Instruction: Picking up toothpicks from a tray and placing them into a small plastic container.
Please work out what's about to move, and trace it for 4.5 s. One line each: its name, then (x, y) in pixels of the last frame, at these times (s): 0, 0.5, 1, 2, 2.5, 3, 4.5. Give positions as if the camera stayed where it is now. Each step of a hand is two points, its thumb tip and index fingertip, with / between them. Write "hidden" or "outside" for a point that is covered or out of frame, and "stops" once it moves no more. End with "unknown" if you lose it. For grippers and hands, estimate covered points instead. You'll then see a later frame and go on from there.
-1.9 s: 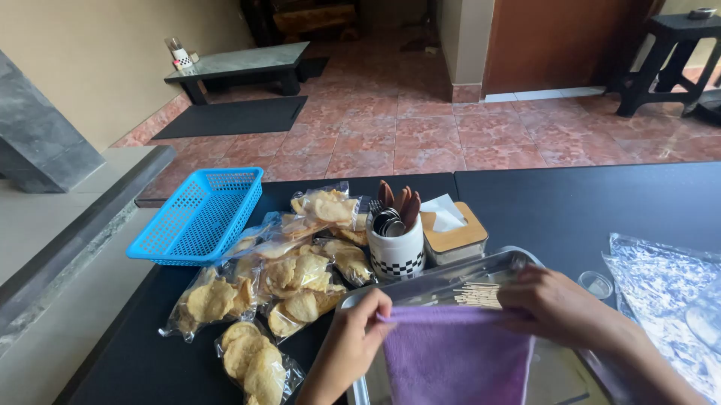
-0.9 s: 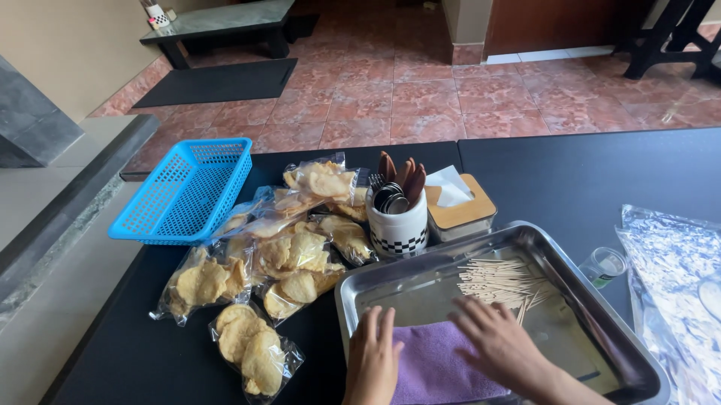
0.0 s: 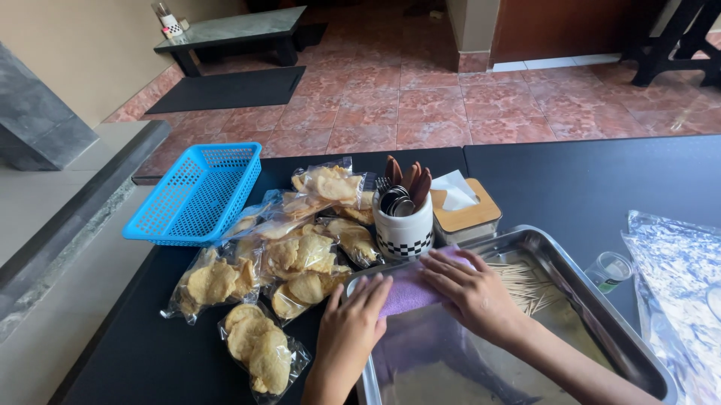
purple cloth: (408, 290) (409, 313) (407, 310) (413, 292) stops
small clear plastic container: (608, 272) (608, 272) (608, 269) (524, 301) stops
left hand: (383, 315)/(386, 276) (422, 359)/(419, 302) (435, 348)/(424, 295) (485, 288)/(489, 279) (484, 290)/(486, 280) (487, 293)/(488, 285) (499, 296)/(512, 270)
right hand: (443, 302)/(420, 266) (484, 315)/(461, 264) (596, 278)/(593, 240) (505, 311)/(491, 280) (530, 318)/(510, 283) (530, 295)/(533, 296) (511, 304)/(511, 294)

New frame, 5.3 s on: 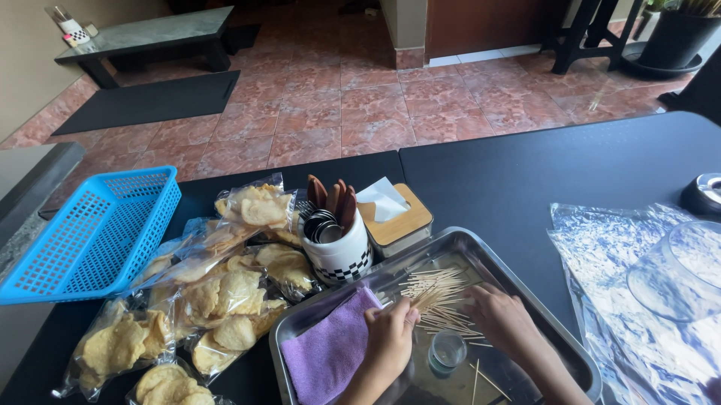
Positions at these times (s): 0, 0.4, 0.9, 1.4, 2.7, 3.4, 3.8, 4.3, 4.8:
small clear plastic container: (446, 352) (446, 352) (446, 352) (446, 352) (445, 345) (426, 311) (432, 313) (434, 341) (435, 354)
bunch of wooden toothpicks: (421, 300) (441, 311) (457, 317) (455, 312) (448, 343) (430, 315) (435, 315) (436, 344) (435, 358)
left hand: (416, 309)/(417, 309) (437, 320)/(443, 314) (457, 338)/(464, 329) (421, 316)/(434, 307) (444, 373)/(440, 313) (421, 330)/(434, 287) (422, 332)/(437, 290) (438, 367)/(436, 318) (419, 314)/(419, 287)
right hand: (464, 309)/(467, 296) (435, 335)/(427, 317) (450, 324)/(434, 335) (455, 315)/(437, 321) (473, 307)/(456, 305) (472, 302)/(458, 300) (473, 304)/(458, 300) (457, 306)/(453, 303) (469, 294)/(461, 296)

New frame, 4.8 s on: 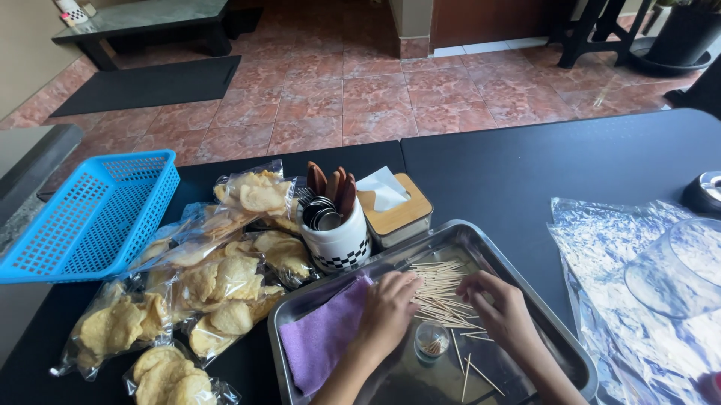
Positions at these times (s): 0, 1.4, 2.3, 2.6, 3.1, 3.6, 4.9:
bunch of wooden toothpicks: hidden (442, 297) (461, 296) (465, 295) (462, 297) (461, 300) (448, 299)
left hand: (419, 307)/(419, 280) (436, 305)/(435, 294) (449, 319)/(449, 303) (442, 319)/(438, 307) (444, 320)/(438, 314) (454, 329)/(438, 324) (441, 312)/(437, 319)
right hand: (471, 289)/(462, 290) (449, 308)/(457, 308) (466, 288)/(458, 294) (471, 286)/(463, 289) (464, 290)/(456, 294) (463, 295)/(453, 300) (454, 297)/(438, 295)

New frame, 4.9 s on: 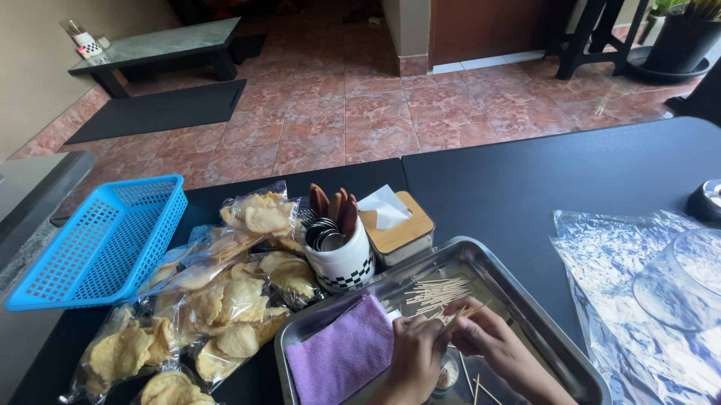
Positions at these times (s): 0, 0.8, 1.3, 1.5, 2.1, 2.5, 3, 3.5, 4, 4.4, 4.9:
bunch of wooden toothpicks: (455, 318) (444, 312) (451, 320) (465, 331) (463, 327) (456, 330) (453, 332) (453, 330) (461, 323) (463, 322) (467, 323)
left hand: (449, 332)/(444, 339) (441, 324)/(438, 341) (451, 334)/(459, 332) (461, 345)/(468, 322) (439, 333)/(434, 326) (442, 335)/(440, 321) (443, 335)/(436, 328) (427, 324)/(422, 326) (450, 351)/(449, 349) (458, 365)/(458, 354) (480, 386)/(450, 309)
right hand: (460, 316)/(445, 315) (468, 299)/(501, 262) (457, 343)/(440, 334) (458, 346)/(449, 356) (459, 323)/(453, 347) (452, 335)/(456, 359) (448, 342)/(456, 363) (450, 336)/(457, 360) (461, 326)/(451, 340) (464, 322)/(454, 329) (465, 317)/(449, 326)

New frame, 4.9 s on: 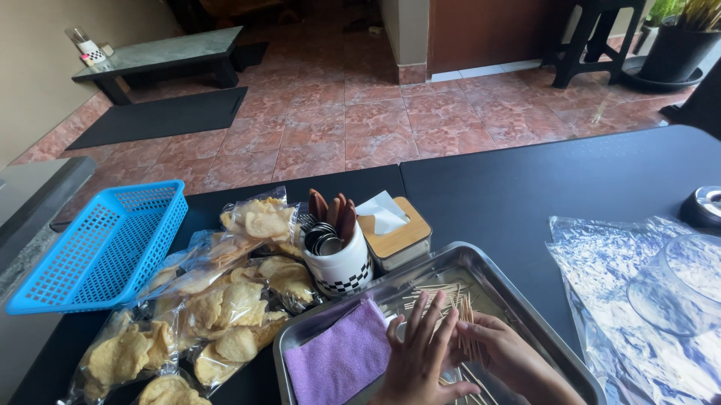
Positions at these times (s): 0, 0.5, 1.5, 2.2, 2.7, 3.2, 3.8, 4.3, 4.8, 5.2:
small clear plastic container: (448, 373) (451, 366) (441, 357) (438, 339) (443, 343) (441, 337) (433, 332) stops
bunch of wooden toothpicks: (465, 326) (466, 330) (463, 339) (439, 336) (445, 343) (443, 334) (435, 331) (434, 335) stops
left hand: (478, 389)/(447, 311) (474, 383)/(456, 314) (452, 379)/(430, 350) (449, 352)/(429, 311) (453, 359)/(431, 314) (455, 358)/(430, 316) (446, 355)/(423, 312) (444, 353)/(424, 305) (440, 356)/(428, 311) (437, 360)/(430, 314)
right hand: (463, 320)/(447, 329) (459, 325)/(441, 321) (461, 339)/(444, 343) (445, 343)/(440, 346) (457, 337)/(445, 331) (452, 349)/(444, 346) (471, 334)/(468, 324) (468, 340)/(460, 326) (439, 350)/(443, 338) (444, 364)/(439, 348)

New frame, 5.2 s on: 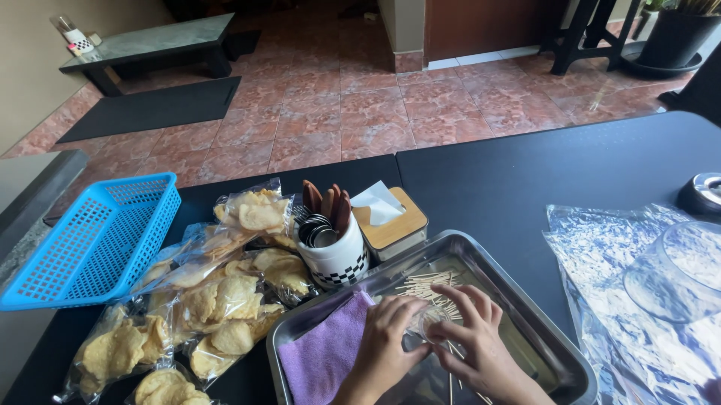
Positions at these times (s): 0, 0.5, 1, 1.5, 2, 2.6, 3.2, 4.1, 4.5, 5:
small clear plastic container: (426, 324) (425, 341) (439, 350) stops
bunch of wooden toothpicks: (430, 326) (430, 342) (443, 345) stops
bunch of wooden toothpicks: hidden hidden hidden hidden (430, 310) (454, 303) (469, 300) (459, 313) (465, 307) (461, 307)
left hand: (432, 349)/(424, 303) (429, 362)/(426, 320) (415, 342)/(422, 304) (420, 310)/(422, 308) (427, 311)/(425, 307) (446, 318)/(448, 305) (448, 320)/(453, 311) (445, 321)/(447, 313) (448, 320)/(448, 295) (448, 321)/(445, 292)
right hand: (439, 353)/(434, 336) (478, 321)/(469, 298) (486, 318)/(477, 302) (486, 315)/(478, 301) (486, 311)/(479, 297) (452, 314)/(438, 304) (465, 308)/(455, 305) (466, 303)/(457, 302) (467, 300)/(459, 304) (474, 294)/(466, 296)

